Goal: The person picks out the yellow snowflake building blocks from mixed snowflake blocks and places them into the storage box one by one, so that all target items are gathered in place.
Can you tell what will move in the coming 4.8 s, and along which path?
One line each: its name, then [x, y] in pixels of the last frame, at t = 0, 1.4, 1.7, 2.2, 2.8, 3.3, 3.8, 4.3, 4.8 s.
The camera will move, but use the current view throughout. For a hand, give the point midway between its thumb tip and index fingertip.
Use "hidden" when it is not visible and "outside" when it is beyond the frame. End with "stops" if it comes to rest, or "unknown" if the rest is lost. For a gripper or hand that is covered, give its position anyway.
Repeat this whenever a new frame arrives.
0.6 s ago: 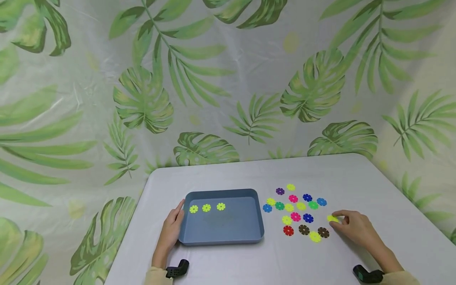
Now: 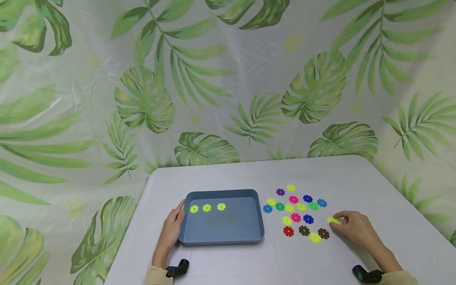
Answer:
yellow snowflake block: [332, 220] [297, 197] [283, 193] [266, 191] [246, 192] [237, 193] [232, 199] [231, 203] [232, 204]
right hand: [333, 221] [298, 198] [284, 193] [267, 192] [248, 192] [238, 194] [234, 200] [234, 204] [235, 205]

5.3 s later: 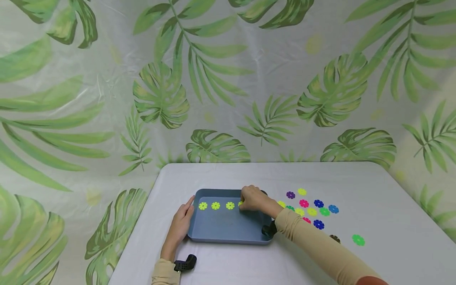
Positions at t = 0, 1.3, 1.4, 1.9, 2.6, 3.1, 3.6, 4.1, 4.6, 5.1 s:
yellow snowflake block: [312, 211] [312, 211] [312, 211] [312, 211] [312, 211] [314, 211] [310, 209] [296, 202] [268, 200] [253, 203]
right hand: [245, 205] [298, 193] [303, 194] [314, 205] [314, 211] [315, 213] [311, 210] [299, 203] [272, 201] [256, 202]

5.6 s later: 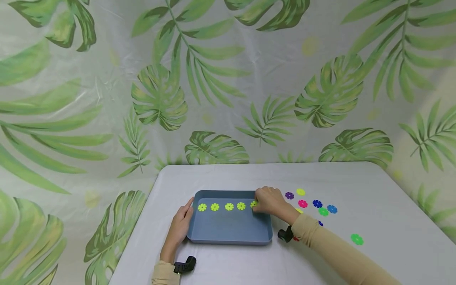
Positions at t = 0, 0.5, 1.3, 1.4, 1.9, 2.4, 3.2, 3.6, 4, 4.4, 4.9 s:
yellow snowflake block: [301, 192] [301, 192] [301, 192] [301, 192] [301, 192] [301, 192] [301, 191] [301, 191] [301, 190] [297, 188] [281, 183]
right hand: [260, 206] [260, 205] [265, 200] [270, 200] [297, 200] [305, 191] [303, 193] [303, 193] [303, 193] [299, 190] [283, 183]

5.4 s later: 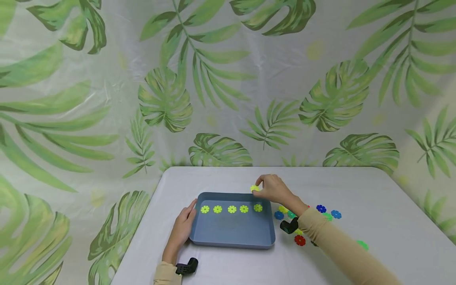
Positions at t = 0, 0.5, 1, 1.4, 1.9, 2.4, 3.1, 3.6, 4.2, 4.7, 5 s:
yellow snowflake block: [255, 188] [226, 202] [210, 212] [204, 216] [201, 219] stops
right hand: [257, 189] [229, 201] [214, 212] [207, 216] [205, 219] [205, 220] [205, 219] [211, 210] [237, 205] [267, 201] [280, 204]

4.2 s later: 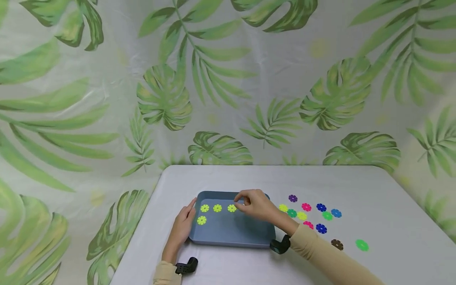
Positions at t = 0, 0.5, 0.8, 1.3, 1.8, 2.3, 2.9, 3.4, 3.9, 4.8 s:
yellow snowflake block: [283, 207] [283, 207] [283, 207] [283, 207] [283, 208] [284, 207] [275, 197] [265, 194] [251, 195] [227, 203]
right hand: [238, 204] [267, 200] [280, 203] [287, 207] [287, 208] [287, 207] [277, 198] [268, 196] [254, 197] [231, 203]

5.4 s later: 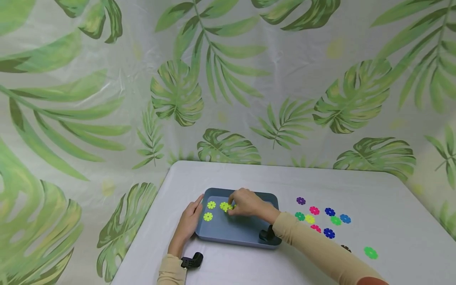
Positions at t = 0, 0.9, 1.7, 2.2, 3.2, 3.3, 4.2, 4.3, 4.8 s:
yellow snowflake block: [229, 208] [221, 218] stops
right hand: [231, 208] [225, 218] [225, 217] [240, 206] [277, 206] [280, 207] [308, 218] [310, 218] [311, 220]

